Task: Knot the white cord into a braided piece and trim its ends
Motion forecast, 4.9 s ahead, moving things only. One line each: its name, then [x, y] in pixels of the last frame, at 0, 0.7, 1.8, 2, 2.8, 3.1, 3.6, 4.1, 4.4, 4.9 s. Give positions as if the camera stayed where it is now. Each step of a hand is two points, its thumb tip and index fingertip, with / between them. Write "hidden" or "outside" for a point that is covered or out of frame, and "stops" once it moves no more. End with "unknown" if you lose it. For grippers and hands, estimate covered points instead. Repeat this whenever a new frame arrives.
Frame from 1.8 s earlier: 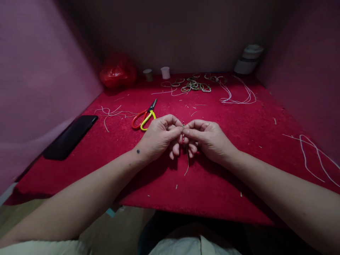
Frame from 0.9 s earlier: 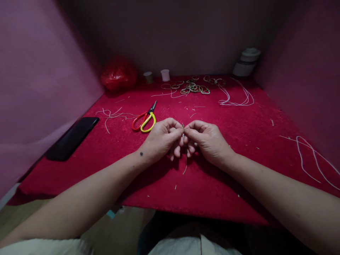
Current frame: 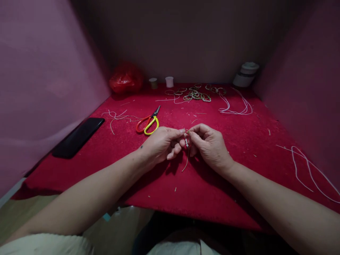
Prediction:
left hand: [186, 131]/[187, 141] [186, 131]/[182, 136] [183, 134]/[179, 137] [183, 138]/[179, 141] [183, 138]/[181, 143] [183, 138]/[183, 142] [184, 138]/[184, 138] [187, 138]/[186, 139] stops
right hand: [188, 132]/[189, 137] [183, 140]/[184, 144] [187, 133]/[190, 137] [187, 133]/[189, 137] [185, 135]/[187, 141] [185, 136]/[187, 140] [183, 137]/[188, 145] [183, 138]/[188, 146] [183, 138]/[188, 146] [184, 145]/[188, 147]

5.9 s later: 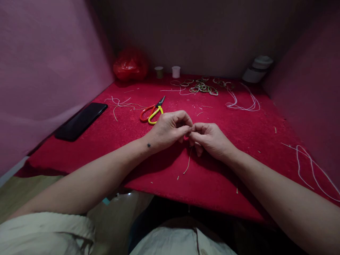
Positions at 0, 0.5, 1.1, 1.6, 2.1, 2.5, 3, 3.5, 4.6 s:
left hand: [190, 130]/[191, 129] [191, 125]/[192, 124] [187, 130]/[187, 132] [187, 127]/[185, 129] [185, 131]/[191, 128] [188, 129]/[190, 125] [190, 129]/[187, 123] [190, 130]/[187, 122] [187, 131]/[189, 126]
right hand: [191, 138]/[191, 140] [189, 135]/[191, 138] [187, 132]/[192, 137] [189, 135]/[191, 139] [188, 134]/[191, 137] [188, 134]/[191, 137] [188, 130]/[192, 135] stops

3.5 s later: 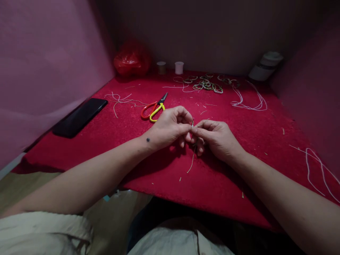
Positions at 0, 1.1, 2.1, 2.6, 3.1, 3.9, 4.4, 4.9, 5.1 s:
small braided cord piece: [193, 133] [193, 133] [196, 139] [196, 140] [197, 140] [194, 134] stops
left hand: [193, 129]/[191, 121] [191, 130]/[193, 125] [196, 129]/[198, 131] [197, 129]/[197, 134] [199, 130]/[200, 131] [190, 127]/[195, 129] [190, 127]/[194, 128] [192, 126]/[196, 126] [194, 127]/[197, 126]
right hand: [191, 129]/[194, 137] [193, 131]/[196, 136] [194, 138]/[195, 140] [189, 136]/[196, 140] [191, 137]/[195, 141] [195, 129]/[200, 132] [197, 128]/[200, 131] [195, 128]/[199, 132] [194, 129]/[199, 134]

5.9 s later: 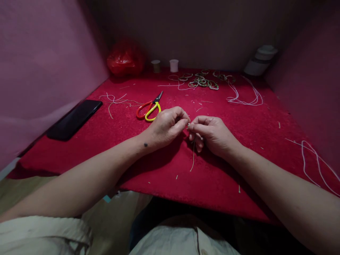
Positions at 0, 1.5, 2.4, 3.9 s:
right hand: [188, 127]/[193, 132] [190, 124]/[194, 128] [192, 122]/[195, 124] [191, 120]/[193, 126]

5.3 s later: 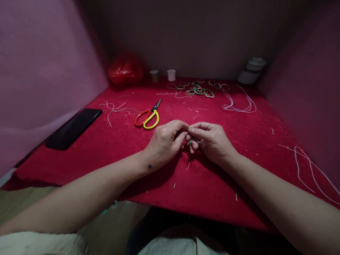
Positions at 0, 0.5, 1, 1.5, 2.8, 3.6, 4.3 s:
small braided cord piece: [189, 142] [190, 141] [187, 134] [186, 136] stops
left hand: [185, 133]/[190, 132] [185, 134]/[190, 133] [183, 130]/[186, 128] [187, 129]/[185, 131] [189, 132]/[188, 137] [184, 137]/[184, 142] [186, 138]/[189, 135]

